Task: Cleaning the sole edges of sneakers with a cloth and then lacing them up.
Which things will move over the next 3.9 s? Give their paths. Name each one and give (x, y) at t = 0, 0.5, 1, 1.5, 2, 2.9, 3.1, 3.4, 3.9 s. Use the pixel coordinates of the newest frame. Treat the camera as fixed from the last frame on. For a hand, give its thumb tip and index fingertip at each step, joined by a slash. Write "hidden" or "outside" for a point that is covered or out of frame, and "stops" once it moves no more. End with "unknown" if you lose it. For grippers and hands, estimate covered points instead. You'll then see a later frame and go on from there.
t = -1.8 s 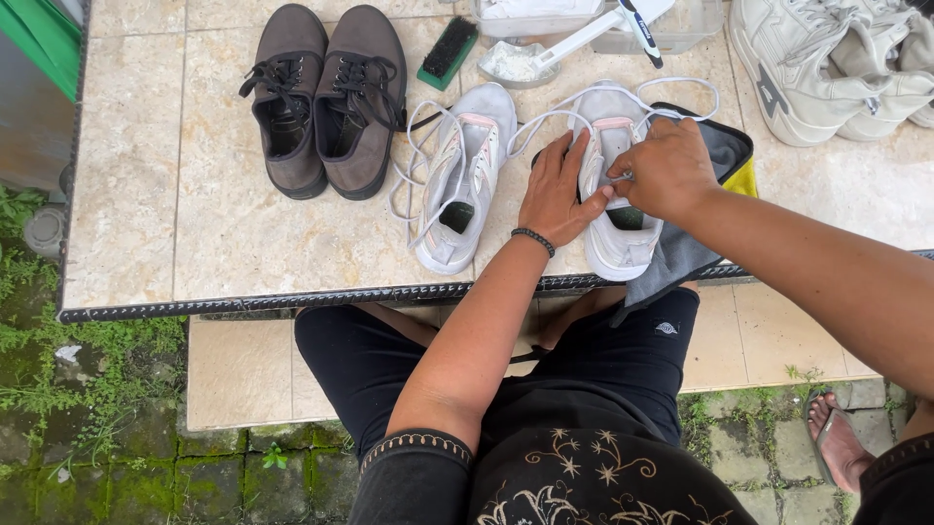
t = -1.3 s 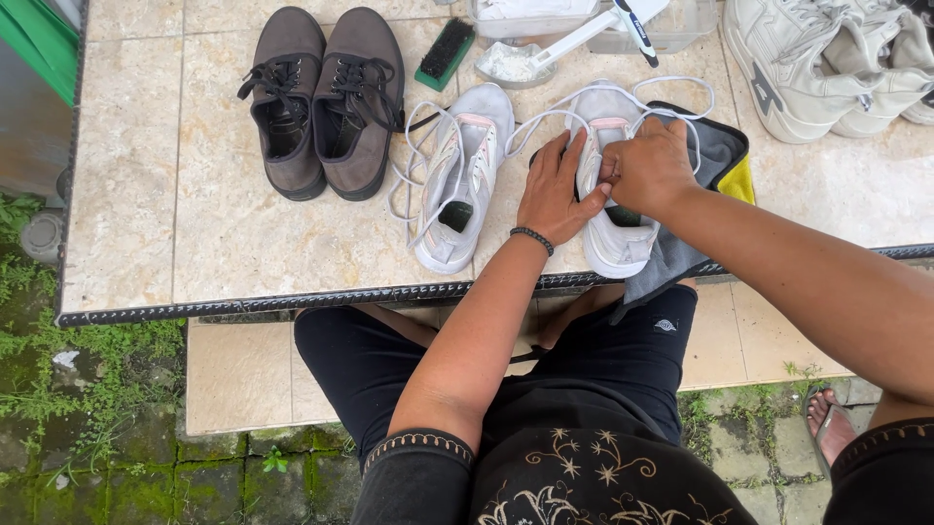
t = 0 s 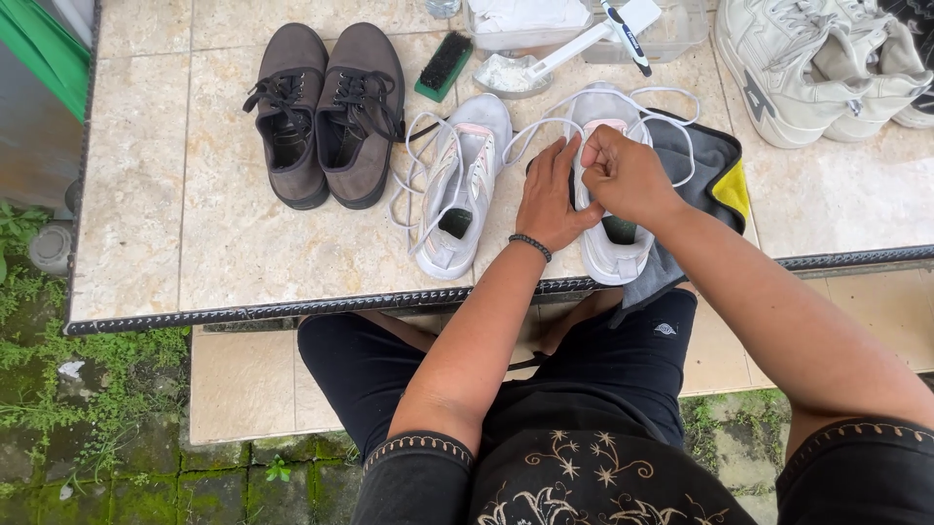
white shoelace: (616, 117) (639, 116) (639, 125) (635, 126) (644, 143) (611, 161) (609, 157) stops
left hand: (608, 205)/(578, 135) (600, 202)/(576, 134) (587, 123)/(609, 81) (616, 213)/(570, 135) (611, 210)/(564, 135) (619, 212)/(575, 138) (619, 211)/(574, 137) (617, 210)/(576, 136) (617, 211)/(583, 139)
right hand: (598, 170)/(588, 166) (617, 171)/(606, 169) (609, 173)/(604, 159) (613, 174)/(605, 160) (679, 228)/(689, 202) (610, 192)/(598, 190) (612, 173)/(606, 170) (612, 173)/(606, 167) (614, 218)/(607, 222)

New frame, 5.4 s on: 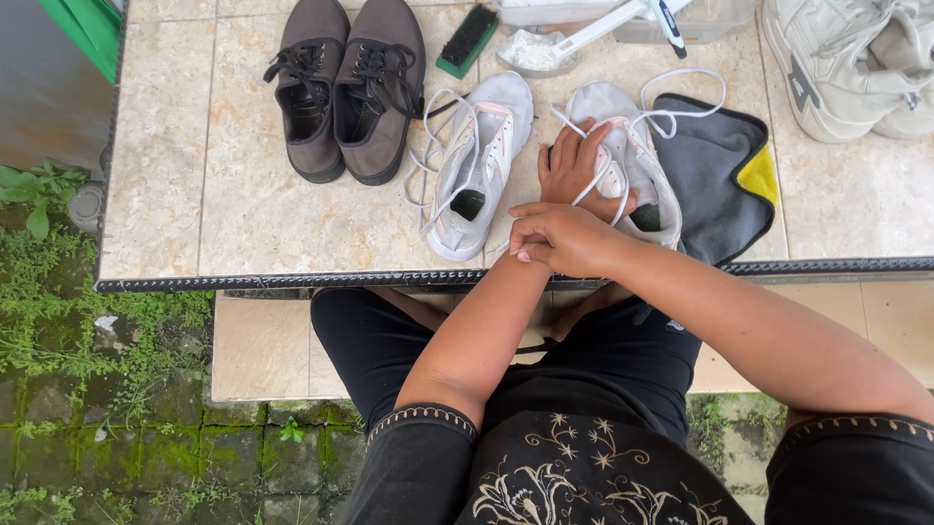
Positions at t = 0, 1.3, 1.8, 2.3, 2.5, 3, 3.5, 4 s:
white shoelace: (625, 134) (624, 134) (654, 128) (662, 131) (661, 136) (641, 120) (628, 129) (658, 123)
left hand: (647, 200)/(610, 123) (634, 199)/(607, 127) (630, 197)/(610, 126) (628, 197)/(611, 125) (628, 197)/(610, 126) (635, 197)/(595, 118) stops
right hand: (516, 255)/(518, 250) (512, 236)/(507, 230) (730, 145)/(715, 135) (779, 131)/(765, 137) (798, 122)/(786, 137) (631, 159)/(625, 134) (619, 148)/(618, 143) (642, 167)/(648, 152)

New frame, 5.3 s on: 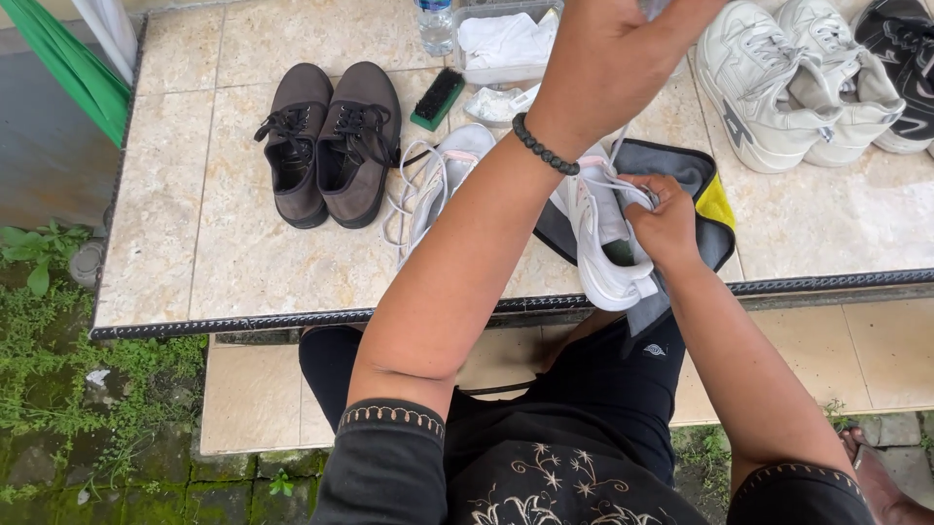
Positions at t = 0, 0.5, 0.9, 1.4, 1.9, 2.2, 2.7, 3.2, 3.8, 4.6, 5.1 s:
white sneaker with pink trim: (601, 222) (597, 228) (591, 212) (583, 205) (587, 200) (589, 197) (588, 198) (587, 198) (582, 197) stops
white shoelace: (616, 172) (638, 188) (599, 179) (595, 180) (597, 178) (596, 172) (592, 170) (579, 174) (568, 183) (591, 175) (578, 169)
left hand: outside/(755, 19) (643, 131)/(650, 133) (603, 228)/(596, 177) (634, 299)/(625, 245) (642, 279)/(649, 228) (643, 277)/(646, 220) (649, 284)/(639, 223) (650, 284)/(641, 221) (652, 287)/(640, 226) (640, 276)/(636, 220) (642, 271)/(638, 221)
right hand: (635, 208)/(619, 180) (612, 195)/(621, 188) (617, 207)/(627, 196) (619, 206)/(632, 202) (631, 193)/(631, 195) (628, 190)/(634, 180) (640, 187)/(650, 192) (638, 220)/(634, 227) (649, 306)/(689, 315) (611, 163)/(643, 171) (597, 186)/(621, 184)

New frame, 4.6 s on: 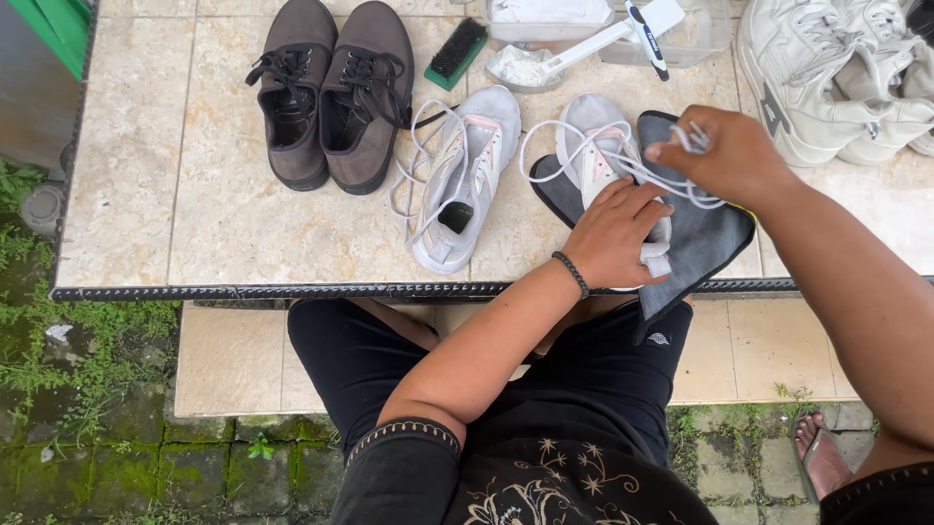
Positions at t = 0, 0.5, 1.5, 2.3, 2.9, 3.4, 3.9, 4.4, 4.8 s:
white shoelace: (628, 157) (608, 149) (603, 144) (607, 150) (625, 168) (631, 223) (755, 147) (656, 172) (651, 167)
right hand: (652, 147)/(685, 158) (628, 170)/(652, 169) (667, 159)/(665, 159) (661, 183)/(682, 202) (671, 242)/(673, 249) (671, 323)/(680, 325) (767, 130)/(770, 171) (649, 164)/(653, 167) (649, 154)/(652, 160)

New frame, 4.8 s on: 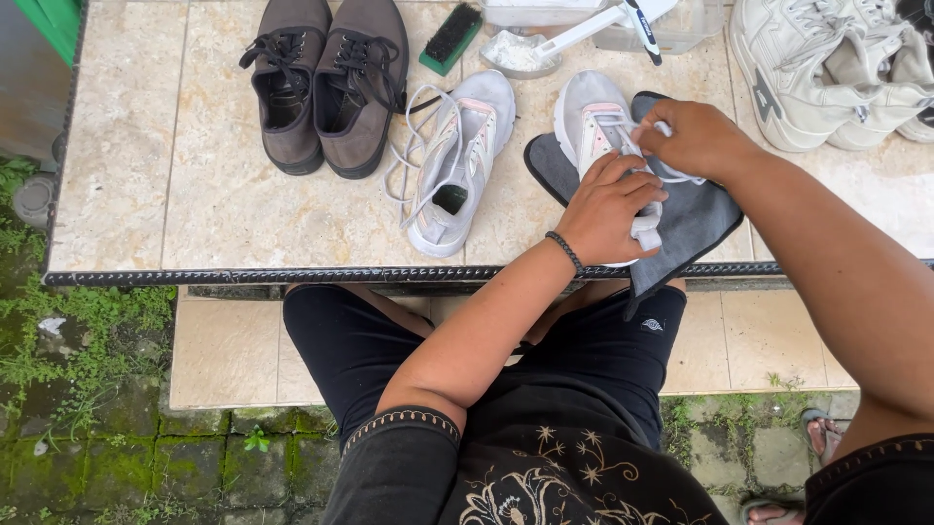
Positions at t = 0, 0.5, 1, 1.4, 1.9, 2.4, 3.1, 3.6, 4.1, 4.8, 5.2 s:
white shoelace: (642, 150) (633, 148) (624, 141) (655, 143) (634, 149) (615, 159) (637, 177) (679, 152) (652, 179) (679, 184) (644, 159)
left hand: (658, 239)/(661, 200) (658, 236)/(658, 200) (660, 238)/(658, 200) (652, 257)/(658, 195) (586, 186)/(591, 132) (560, 181)/(574, 143) (568, 182)/(562, 149) (570, 177)/(561, 150) (567, 177)/(558, 151) (564, 179)/(558, 150) (581, 195)/(570, 180)
right hand: (640, 137)/(643, 144) (628, 143)/(637, 145) (622, 147)/(622, 150) (654, 120)/(644, 131) (620, 151)/(631, 138) (614, 156)/(610, 169) (643, 154)/(635, 158) (689, 145)/(700, 146) (701, 162)/(702, 168) (817, 174)/(846, 148) (637, 193)/(615, 192)

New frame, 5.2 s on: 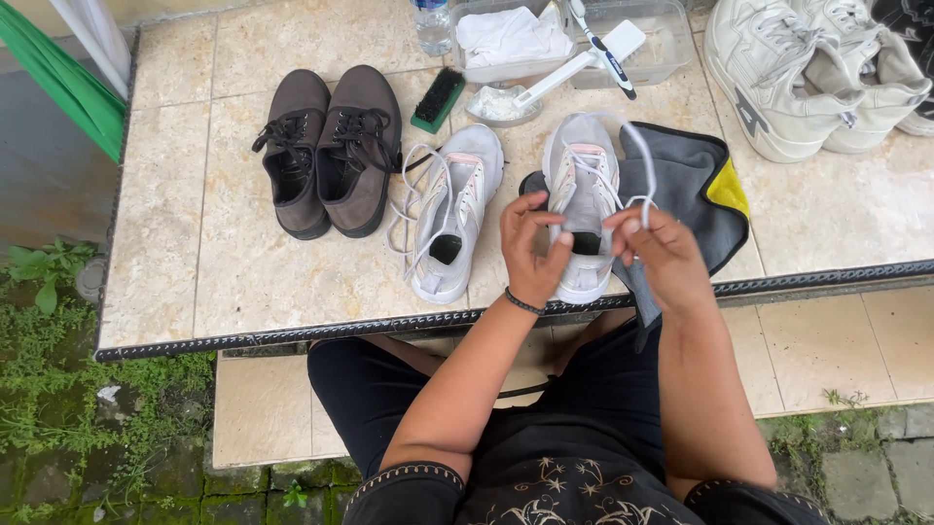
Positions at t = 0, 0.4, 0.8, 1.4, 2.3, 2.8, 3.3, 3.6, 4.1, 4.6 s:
white shoelace: (630, 190) (609, 200) (618, 202) (633, 198) (645, 216) (626, 193) (636, 204) (626, 214) stops
left hand: (574, 230)/(563, 217) (600, 207)/(605, 208) (543, 185)/(559, 181) (546, 180)/(559, 192) (644, 234)/(612, 208) (470, 214)/(478, 210) (588, 237)/(590, 237) (595, 255)/(602, 253) (599, 255)/(601, 253) (593, 258)/(585, 250)
right hand: (629, 222)/(608, 223) (637, 225)/(620, 238) (705, 199)/(684, 218) (754, 192)/(730, 211) (620, 258)/(626, 197) (705, 213)/(726, 166) (652, 224)/(669, 194) (600, 256)/(609, 215) (596, 267)/(609, 235) (598, 264)/(606, 239)

